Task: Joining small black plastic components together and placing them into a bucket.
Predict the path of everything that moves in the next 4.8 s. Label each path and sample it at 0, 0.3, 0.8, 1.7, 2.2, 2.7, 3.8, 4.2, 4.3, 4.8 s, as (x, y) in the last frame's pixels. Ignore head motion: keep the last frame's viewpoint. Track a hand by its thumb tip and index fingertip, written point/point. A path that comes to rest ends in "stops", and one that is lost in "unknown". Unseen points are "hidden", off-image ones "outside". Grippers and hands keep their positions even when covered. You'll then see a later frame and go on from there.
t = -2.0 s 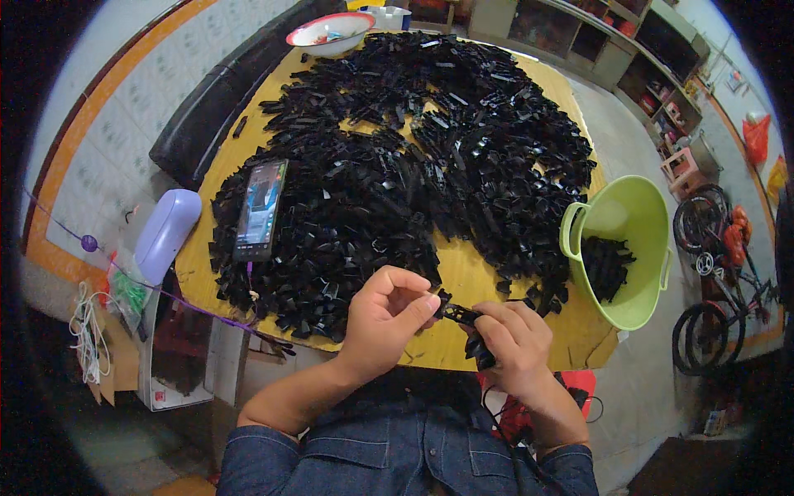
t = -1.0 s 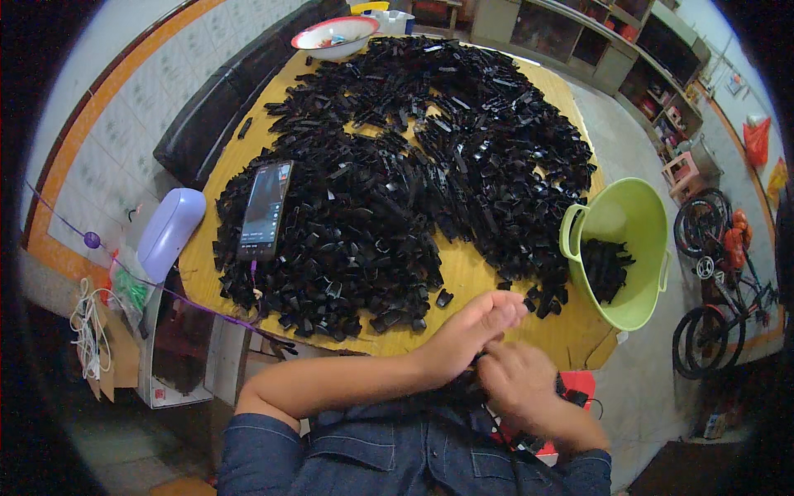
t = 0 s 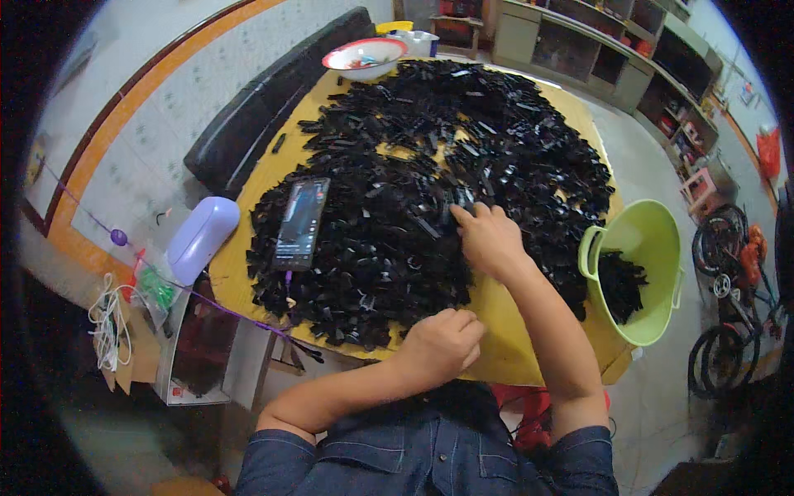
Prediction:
bunch of joined black plastic clips: hidden hidden hidden (496, 335) (493, 342) hidden (499, 305) (527, 330) (530, 341) (503, 381)
long black plastic clip: hidden hidden hidden hidden hidden hidden hidden (514, 312) (514, 322) (491, 347)
left hand: (472, 344)/(471, 332) (469, 344)/(466, 339) (467, 327)/(473, 317) (470, 343)/(472, 310) (468, 348)/(479, 332) (484, 365)/(504, 319) (449, 345)/(454, 337) (467, 358)/(476, 348) (475, 351)/(481, 337) (476, 334)/(476, 325)
right hand: (464, 233)/(458, 211) (483, 272)/(481, 253) (511, 295)/(521, 249) (513, 328)/(509, 325) (507, 338)/(509, 332) (453, 396)/(468, 382) (505, 322)/(499, 314) (515, 328)/(524, 317) (506, 340)/(521, 329) (500, 372)/(504, 355)

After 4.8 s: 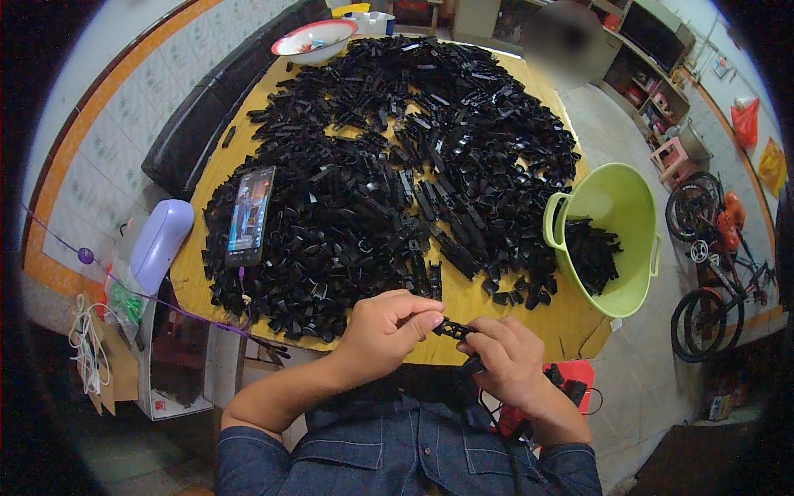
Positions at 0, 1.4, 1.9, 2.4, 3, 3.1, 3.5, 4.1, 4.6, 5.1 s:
bunch of joined black plastic clips: (473, 365) (447, 300) (480, 338) (473, 353) (444, 336) (439, 334) (438, 262) (478, 326) (471, 348) (472, 352)
long black plastic clip: hidden hidden hidden hidden hidden hidden hidden (463, 313) (438, 319) (444, 327)
left hand: (436, 317)/(437, 307) (414, 313)/(411, 306) (410, 327)/(409, 299) (422, 340)/(428, 315) (433, 354)/(453, 317) (390, 309)/(404, 289) (396, 323)/(389, 321) (408, 294)/(408, 276) (409, 302)/(411, 289) (419, 319)/(414, 313)
right hand: (470, 355)/(470, 337) (466, 292)/(454, 282) (472, 336)/(462, 305) (469, 358)/(459, 319) (434, 384)/(420, 367) (434, 342)/(431, 325) (426, 274)/(445, 258) (485, 337)/(485, 312) (468, 357)/(461, 313) (470, 363)/(461, 320)

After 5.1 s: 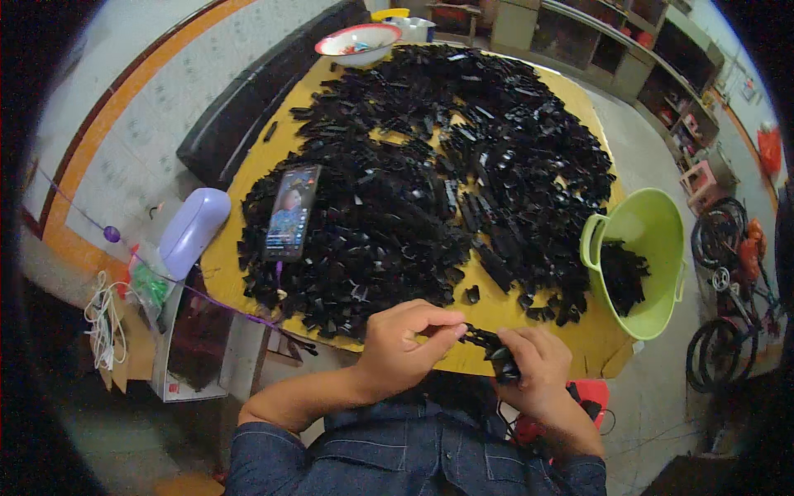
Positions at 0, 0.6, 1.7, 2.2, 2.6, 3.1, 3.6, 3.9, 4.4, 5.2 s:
bunch of joined black plastic clips: (504, 363) (509, 385) hidden hidden hidden hidden hidden (498, 284) (527, 318) (497, 363)
long black plastic clip: hidden hidden (506, 280) (510, 307) (505, 317) (503, 331) hidden hidden hidden hidden
long black plastic clip: hidden hidden hidden hidden hidden hidden hidden hidden (509, 309) (492, 321)
small black plastic cap: hidden hidden hidden hidden hidden hidden hidden hidden (471, 290) (473, 311)
left hand: (459, 328)/(455, 322) (524, 335)/(530, 304) (482, 292)/(479, 287) (495, 288)/(496, 279) (480, 293)/(480, 292) (484, 318)/(483, 303) (482, 303)/(487, 275) (434, 320)/(435, 313) (481, 303)/(477, 292) (471, 300)/(463, 292)
right hand: (500, 374)/(498, 331) (508, 379)/(512, 349) (508, 290)/(519, 283) (521, 323)/(524, 316) (510, 332)/(518, 326) (502, 351)/(505, 338) (478, 350)/(470, 334) (506, 294)/(515, 283) (508, 326)/(520, 311) (494, 343)/(505, 333)

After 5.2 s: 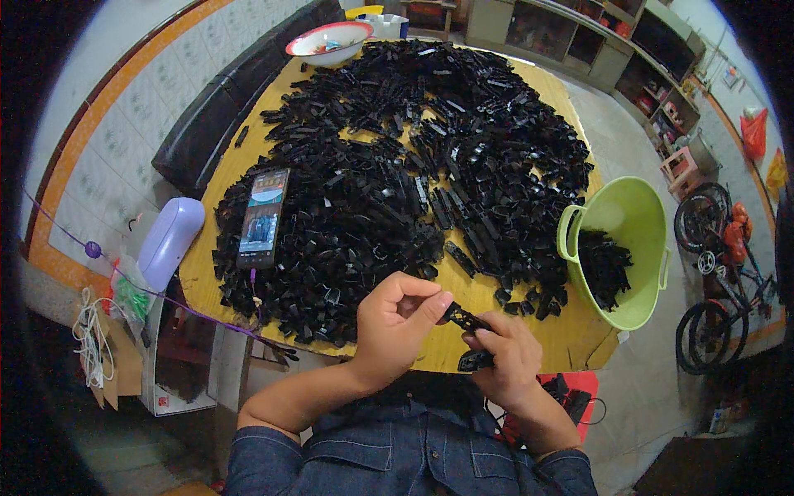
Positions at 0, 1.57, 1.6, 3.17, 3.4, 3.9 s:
bunch of joined black plastic clips: (474, 361) (484, 288) (485, 293) hidden (451, 327) (485, 263)
left hand: (441, 299)/(433, 291) (430, 321)/(426, 307) (438, 316)/(433, 299) (477, 362)/(496, 326) (396, 264)/(408, 262) (383, 343)/(369, 337)
right hand: (470, 340)/(479, 331) (486, 293)/(484, 274) (487, 299)/(484, 278) (446, 386)/(442, 375) (469, 324)/(461, 302) (492, 267)/(496, 259)

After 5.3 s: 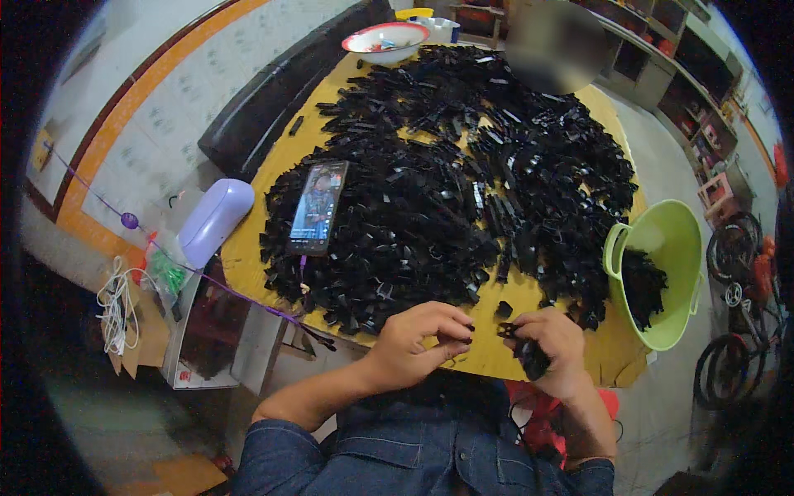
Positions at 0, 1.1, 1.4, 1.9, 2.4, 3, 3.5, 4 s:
bunch of joined black plastic clips: (531, 358) (521, 394) (518, 392) (587, 353) (642, 309) hidden hidden hidden
long black plastic clip: (510, 330) (494, 353) (500, 352) hidden hidden hidden hidden hidden
left hand: (460, 351)/(465, 339) (478, 362)/(494, 324) (489, 368)/(501, 338) (495, 342)/(513, 304) (464, 289)/(474, 280) (465, 305)/(473, 292) (476, 315)/(478, 305) (432, 287)/(430, 276)
right hand: (512, 347)/(520, 332) (515, 381)/(511, 360) (521, 378)/(517, 358) (487, 389)/(480, 376) (617, 306)/(632, 279) (517, 290)/(509, 268) (527, 298)/(522, 291) (478, 341)/(477, 327)

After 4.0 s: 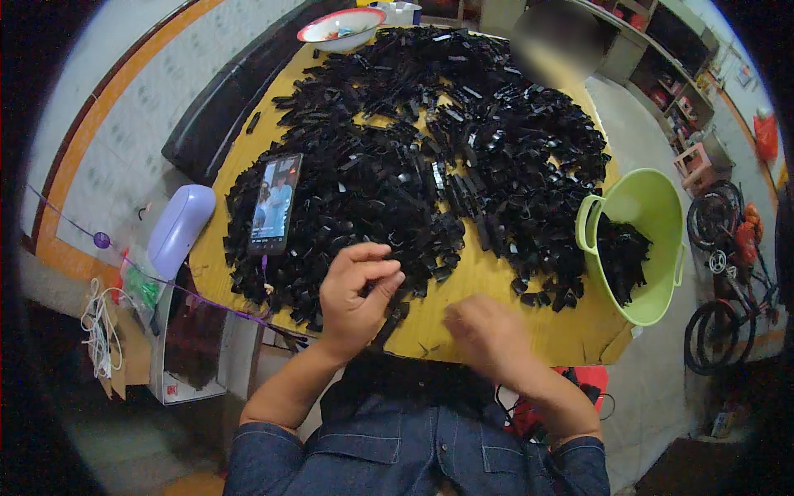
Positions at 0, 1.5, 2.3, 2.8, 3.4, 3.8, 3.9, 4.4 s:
long black plastic clip: hidden (458, 329) (480, 274) (489, 250) (476, 257) (488, 319) (485, 333) (480, 353)
long black plastic clip: hidden hidden hidden hidden hidden (473, 285) (463, 291) (464, 313)
small black plastic cap: hidden hidden hidden hidden hidden (435, 277) (441, 284) (445, 308)
left hand: (397, 276)/(393, 266) (434, 339)/(432, 307) (448, 301)/(449, 266) (441, 306)/(438, 296) (418, 265)/(413, 258) (425, 267)/(417, 261) (430, 272)/(420, 265) (439, 300)/(426, 293)
right hand: (453, 328)/(450, 314) (474, 342)/(474, 339) (471, 312)/(467, 299) (501, 259)/(505, 254) (491, 266)/(494, 258) (498, 316)/(486, 297) (491, 330)/(480, 303) (485, 340)/(480, 318)

